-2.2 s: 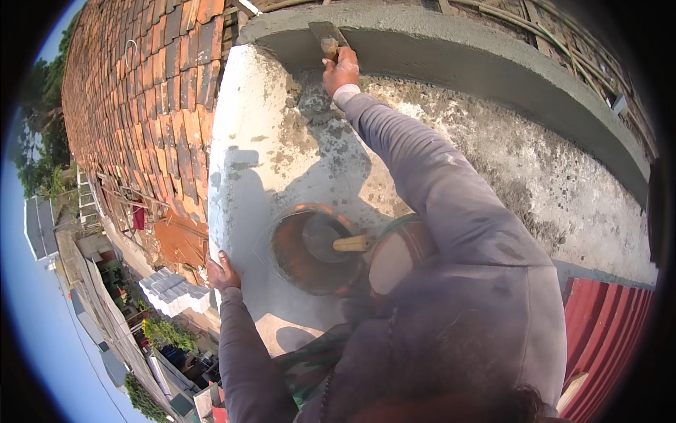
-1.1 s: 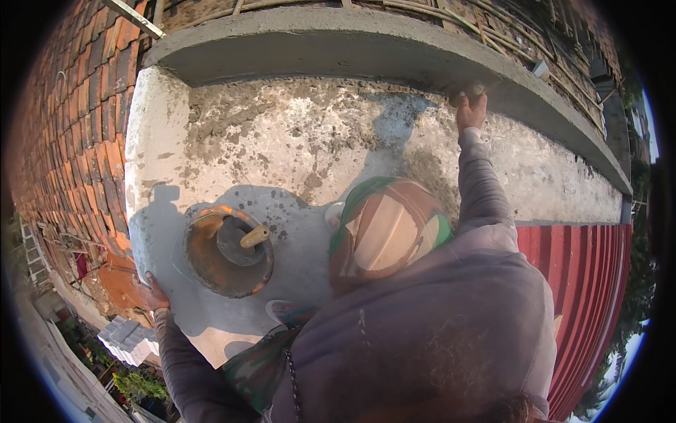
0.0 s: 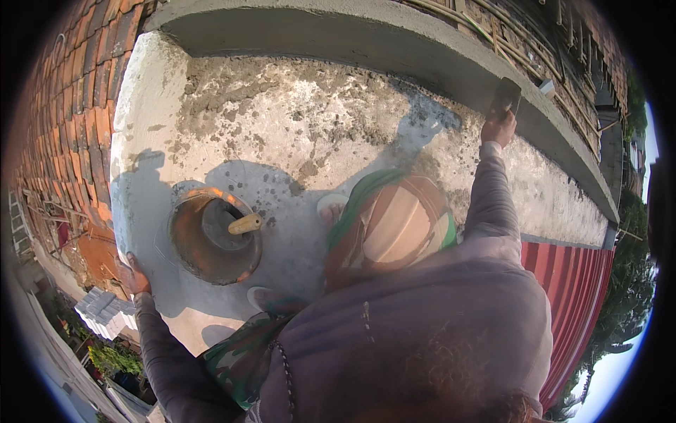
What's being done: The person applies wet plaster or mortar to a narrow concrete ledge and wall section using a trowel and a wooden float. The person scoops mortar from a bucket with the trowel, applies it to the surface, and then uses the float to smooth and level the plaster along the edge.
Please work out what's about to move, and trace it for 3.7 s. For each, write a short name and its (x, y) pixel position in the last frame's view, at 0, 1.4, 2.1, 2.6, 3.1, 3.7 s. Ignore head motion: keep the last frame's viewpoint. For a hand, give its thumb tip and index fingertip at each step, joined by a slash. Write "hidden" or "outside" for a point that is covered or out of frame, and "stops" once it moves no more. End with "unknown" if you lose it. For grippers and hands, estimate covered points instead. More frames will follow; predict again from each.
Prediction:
wooden plastering float: (505, 102) (281, 50) (233, 47) (226, 54) (268, 53) (350, 133)
right hand: (492, 113)/(505, 109) (274, 61)/(271, 53) (233, 60)/(234, 54) (230, 66)/(227, 61) (270, 67)/(265, 58) (354, 137)/(363, 122)

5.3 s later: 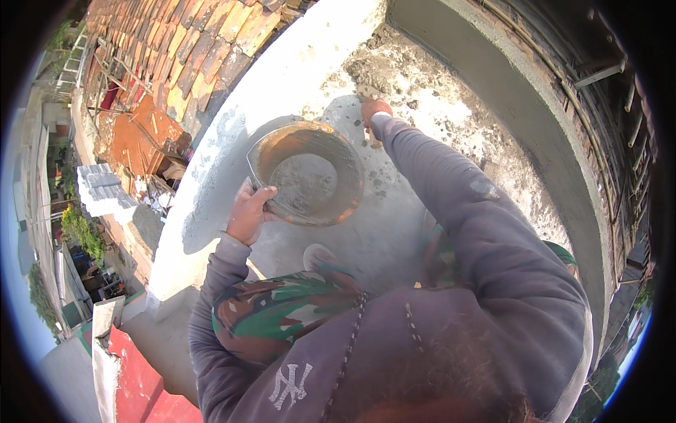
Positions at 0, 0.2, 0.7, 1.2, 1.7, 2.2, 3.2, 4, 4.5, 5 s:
orange mortar bucket: (306, 174) (304, 175) (309, 165) (292, 186) (294, 193) (294, 179) (296, 178) (281, 197) (266, 221) (260, 226)
metal trowel with wooden handle: (369, 114) (353, 114) (362, 144) (387, 111) (319, 106) (338, 122) (449, 121) (349, 101) (354, 131) (305, 149)
left hand: (276, 186)/(277, 175) (272, 184)/(273, 175) (270, 177)/(274, 169) (255, 212)/(266, 205) (261, 225)/(273, 217) (252, 209)/(266, 199) (255, 207)/(270, 197) (247, 230)/(260, 222) (239, 261)/(249, 251) (238, 264)/(247, 256)
right hand: (365, 118)/(366, 117) (347, 102)/(346, 109) (374, 158)/(380, 148) (376, 118)/(377, 123) (301, 116)/(307, 114) (352, 153)/(359, 142) (418, 144)/(427, 134) (361, 128)/(367, 113) (341, 140)/(344, 143) (303, 134)/(299, 142)

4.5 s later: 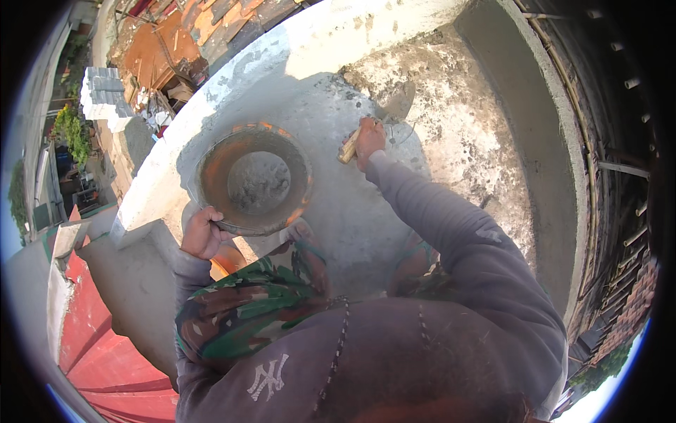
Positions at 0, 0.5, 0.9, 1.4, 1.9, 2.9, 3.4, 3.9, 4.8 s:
orange mortar bucket: (256, 179) (248, 183) (299, 147) (336, 151) (330, 143) (333, 141) (396, 164) (423, 174) (420, 168)
metal trowel with wooden handle: (378, 116) (323, 117) (358, 133) (346, 162) (334, 142) (361, 147) (428, 158) (461, 175) (552, 233)
left hand: (216, 213)/(229, 204) (214, 217)/(225, 210) (261, 165)/(269, 155) (312, 157)/(312, 120) (297, 142)/(308, 124) (291, 151)/(302, 139) (369, 159)/(379, 126) (393, 169)/(393, 142) (392, 166)/(390, 147)
right hand: (362, 121)/(364, 124) (327, 101)/(320, 108) (382, 175)/(386, 164) (373, 169)/(382, 177) (352, 164)/(364, 157) (376, 178)/(379, 168) (448, 180)/(454, 181) (483, 201)/(478, 216) (555, 260)/(552, 259)

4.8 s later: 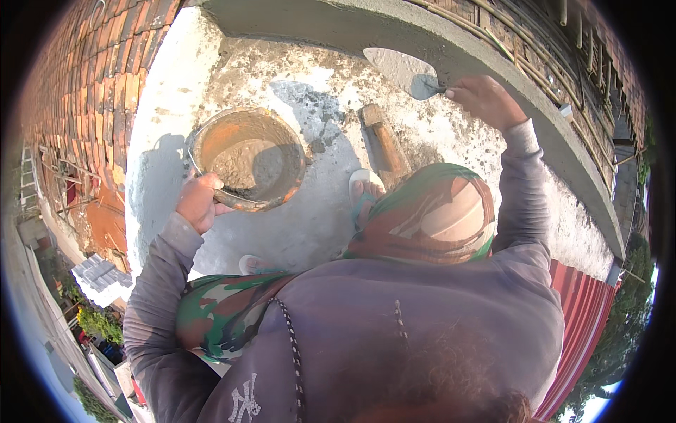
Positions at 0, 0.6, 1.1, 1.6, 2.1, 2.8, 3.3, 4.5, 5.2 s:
orange mortar bucket: (248, 160) (290, 150) (262, 163) (239, 170) (283, 147) (276, 149) (278, 147) (285, 142) (294, 142)
metal trowel with wooden handle: (416, 78) (317, 143) (308, 152) (433, 55) (309, 114) (349, 138) (470, 80) (399, 133) (323, 118)
left hand: (217, 181)/(220, 168) (264, 166)/(259, 144) (230, 185)/(232, 170) (211, 193)/(214, 179) (253, 165)/(248, 144) (246, 167)/(244, 154) (250, 164)/(248, 151) (259, 159)/(255, 143) (275, 155)/(267, 130)
right hand: (447, 94)/(452, 96) (347, 140)/(353, 135) (349, 152)/(356, 154) (451, 61)/(449, 73) (347, 122)/(349, 117) (389, 146)/(393, 150) (498, 96)/(496, 103) (425, 131)/(422, 135) (355, 127)/(356, 122)

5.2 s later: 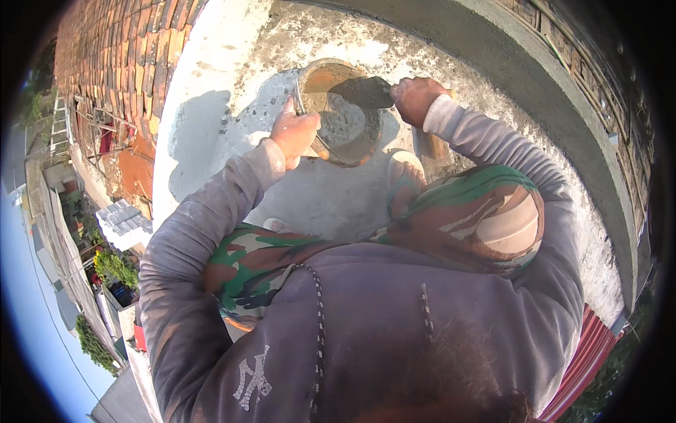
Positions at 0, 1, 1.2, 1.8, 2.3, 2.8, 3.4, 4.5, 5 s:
wooden plastering float: (431, 146) (431, 146) (431, 146) (431, 146) (425, 116) (556, 140) (544, 95) (555, 102) (512, 80)
orange mortar bucket: (339, 112) (344, 108) (345, 105) (361, 109) (294, 115) stops
metal trowel with wooden handle: (373, 93) (383, 122) (452, 145) (375, 107) (318, 127) stops
left hand: (318, 122)/(313, 96) (293, 123)/(301, 118) (294, 120)/(303, 120) (298, 122)/(306, 114) (239, 123)/(247, 115) (170, 108)/(169, 102) (168, 138)/(161, 133) (166, 139)/(162, 131) (164, 143)/(160, 132)
right hand: (405, 108)/(406, 102) (427, 141)/(424, 139) (487, 152)/(481, 156) (428, 120)/(421, 108) (426, 144)/(437, 139) (539, 144)/(549, 142) (538, 106)/(546, 107) (547, 112)/(556, 110) (512, 98)/(515, 85)

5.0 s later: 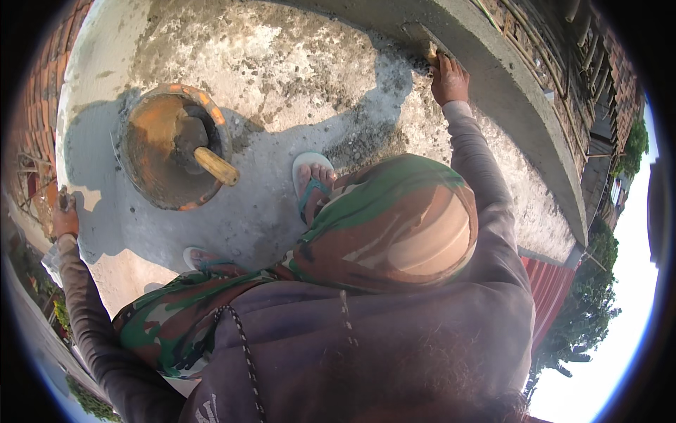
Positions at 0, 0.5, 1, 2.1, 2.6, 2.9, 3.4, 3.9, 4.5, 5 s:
wooden plastering float: (435, 50) (449, 75) (389, 31) (393, 34) outside outside (342, 11) outside outside outside
left hand: (69, 198)/(63, 186) (75, 200)/(67, 187) (77, 198)/(68, 186) (81, 203)/(69, 189) (83, 200)/(69, 185) (84, 204)/(70, 188) stops
right hand: (434, 68)/(439, 54) (449, 86)/(451, 73) (390, 51)/(388, 36) (396, 54)/(393, 39) (342, 16)/outside (387, 25)/(393, 8) (354, 36)/(349, 18) (322, 21)/(323, 4) (354, 24)/(357, 7) (317, 16)/outside

